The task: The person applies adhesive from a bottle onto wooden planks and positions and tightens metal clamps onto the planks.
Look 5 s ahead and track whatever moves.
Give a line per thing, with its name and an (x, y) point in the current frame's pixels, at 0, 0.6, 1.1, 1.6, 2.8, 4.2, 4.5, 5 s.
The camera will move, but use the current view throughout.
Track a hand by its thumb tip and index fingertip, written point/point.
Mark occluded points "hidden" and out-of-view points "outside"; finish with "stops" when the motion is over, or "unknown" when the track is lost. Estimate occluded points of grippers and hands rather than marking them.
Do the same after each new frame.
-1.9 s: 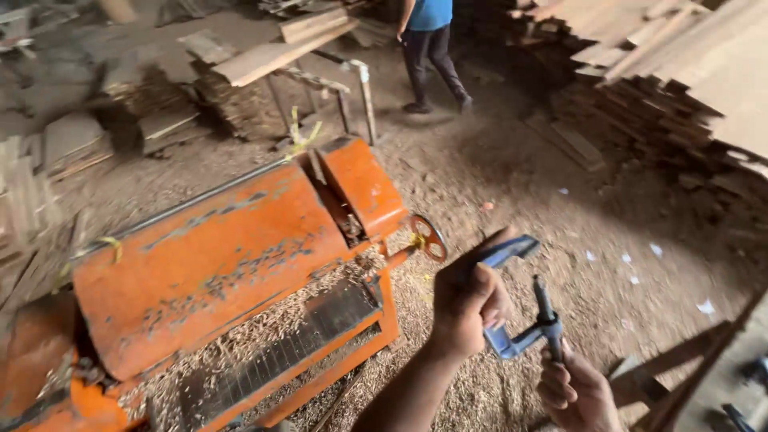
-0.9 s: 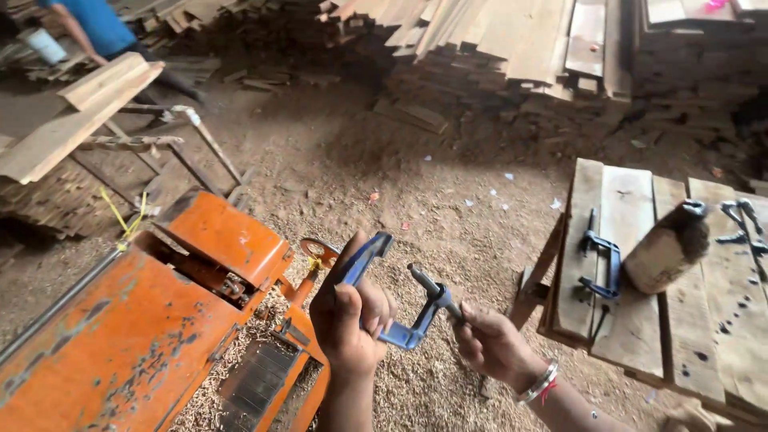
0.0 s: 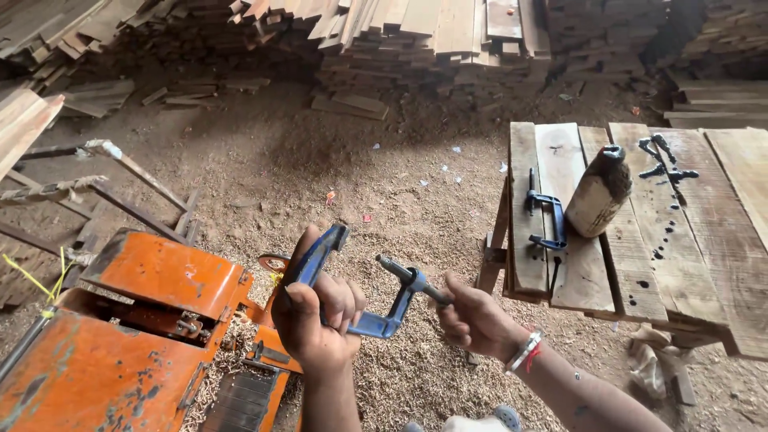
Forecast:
blue metal C-clamp: (360, 302) (355, 302) (357, 300) (358, 299) (429, 267) (445, 287) stops
stained plastic bottle: (599, 193) (599, 193) (599, 193) (599, 193) (599, 193) (540, 241) stops
left hand: (290, 294)/(312, 230) (283, 293)/(307, 230) (283, 295)/(307, 231) (282, 280)/(308, 226) (361, 248)/(361, 213) (383, 263)/(383, 225) stops
right hand: (451, 285)/(439, 300) (452, 284)/(442, 291) (454, 289)/(452, 286) (460, 292)/(451, 294) (596, 242)/(661, 216) (576, 260)/(556, 209) (581, 253)/(553, 206) (580, 252)/(551, 205)

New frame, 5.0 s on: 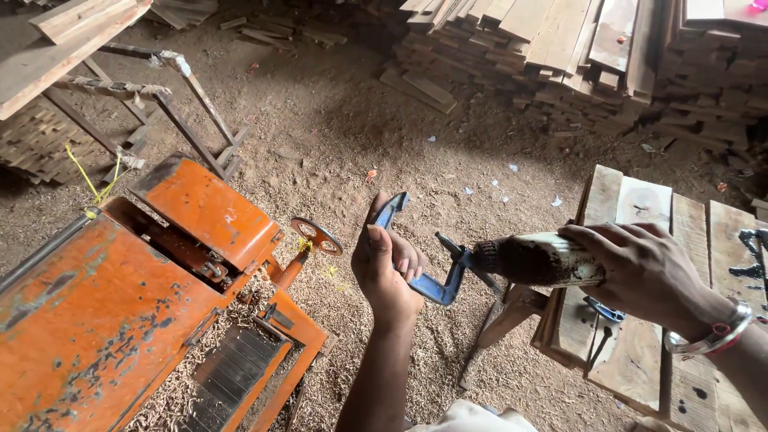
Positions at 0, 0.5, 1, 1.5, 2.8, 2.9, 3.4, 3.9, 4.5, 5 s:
blue metal C-clamp: (424, 272) (419, 268) (422, 266) (430, 272) outside outside outside outside outside outside
stained plastic bottle: (540, 260) (547, 264) (548, 267) (548, 268) (308, 378) (284, 390) hidden hidden hidden hidden
left hand: (369, 229)/(384, 195) (361, 227)/(377, 192) (366, 223)/(381, 189) (370, 227)/(389, 193) outside outside outside outside unknown
right hand: (574, 284)/(560, 229) (579, 287)/(564, 233) (577, 292)/(568, 237) (574, 301)/(571, 243) (310, 392)/(299, 353) (287, 399)/(279, 363) (252, 399)/(257, 377) outside outside outside

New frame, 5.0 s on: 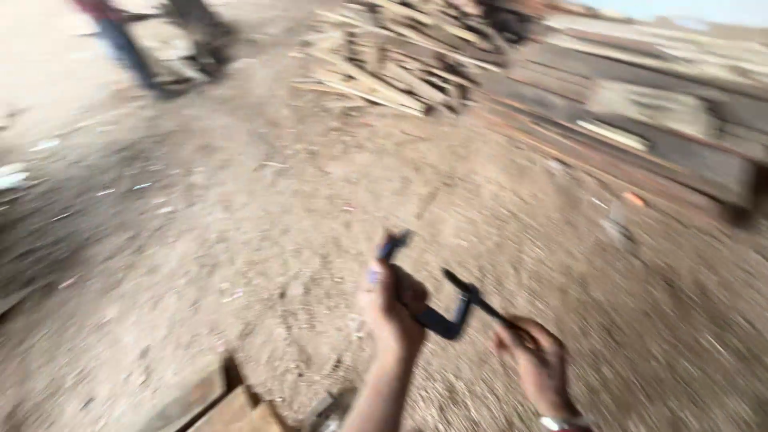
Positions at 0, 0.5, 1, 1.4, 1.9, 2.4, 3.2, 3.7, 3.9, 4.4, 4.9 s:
blue metal C-clamp: (430, 305) (416, 275) (406, 285) (403, 301) (372, 288) (318, 283) (298, 280) (312, 320) (310, 316) (300, 297) (294, 272)
left hand: (381, 264)/(390, 237) (362, 248)/(362, 230) (355, 271)/(375, 273) (352, 302)/(385, 307) (308, 304)/(331, 289) (239, 327)/(264, 300) (248, 309)/(227, 301) (279, 381)/(248, 383) (279, 377)/(246, 379) (252, 352)/(219, 340) (235, 306)/(212, 294)
right hand: (509, 329)/(502, 324) (477, 263)/(471, 277) (450, 260)/(452, 264) (439, 251)/(442, 265) (423, 236)/(422, 258) (375, 222)/(366, 222) (327, 227)/(326, 237) (311, 263)/(312, 274) (303, 261)/(314, 276) (317, 241)/(309, 251) (310, 225)/(314, 236)

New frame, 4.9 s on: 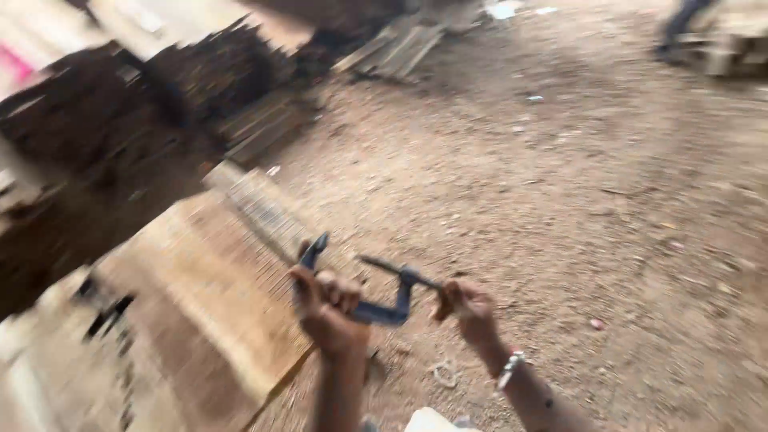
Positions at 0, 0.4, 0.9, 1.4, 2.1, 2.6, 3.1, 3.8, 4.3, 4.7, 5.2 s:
blue metal C-clamp: (370, 301) (366, 307) (371, 304) (371, 306) (379, 307) (380, 304) (383, 303) (381, 304) (383, 308) (388, 305) (383, 309)
left hand: (286, 275)/(308, 243) (282, 271)/(308, 242) (290, 269)/(315, 240) (292, 272)/(315, 246) (297, 273)/(319, 243) (297, 270)/(319, 240) (299, 271)/(319, 239) (300, 272)/(320, 241) (305, 270)/(324, 240) (312, 267)/(332, 237) (314, 272)/(334, 243)
right hand: (448, 288)/(440, 296) (444, 299)/(435, 310) (449, 310)/(443, 305) (451, 309)/(443, 308) (459, 301)/(446, 314) (454, 306)/(449, 307) (459, 294)/(447, 311) (455, 300)/(439, 304) (451, 305)/(443, 300) (454, 308)/(449, 298) (452, 309)/(444, 313)

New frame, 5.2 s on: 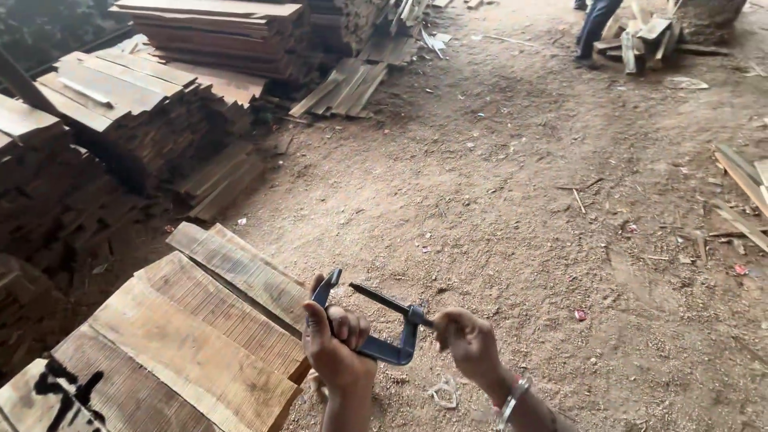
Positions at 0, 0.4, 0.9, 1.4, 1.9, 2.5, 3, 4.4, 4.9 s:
blue metal C-clamp: (376, 336) (381, 336) (384, 337) (385, 337) (386, 339) (316, 131) outside (369, 253) outside
left hand: (301, 309)/(318, 277) (309, 304)/(326, 275) (312, 303)/(328, 275) (316, 301)/(332, 273) (317, 303)/(334, 276) (197, 95)/(190, 46) outside (307, 237)/(319, 235) unknown
right hand: (444, 324)/(436, 330) (442, 327)/(437, 334) (446, 326)/(441, 347) (444, 327)/(439, 345) (445, 329)/(439, 346) (496, 138)/(494, 117) outside (543, 170)/(503, 207) (495, 384)/(492, 376)

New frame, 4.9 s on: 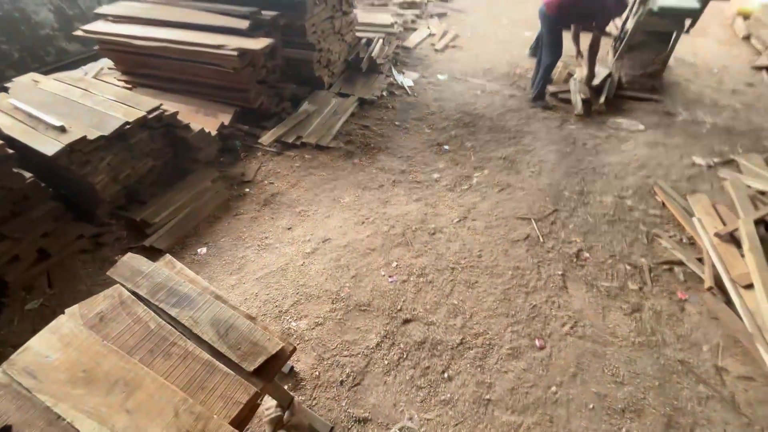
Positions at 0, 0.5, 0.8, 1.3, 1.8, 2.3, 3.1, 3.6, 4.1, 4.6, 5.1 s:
right hand: (464, 402)/(461, 394) outside/(384, 431) outside outside outside outside outside outside outside outside outside

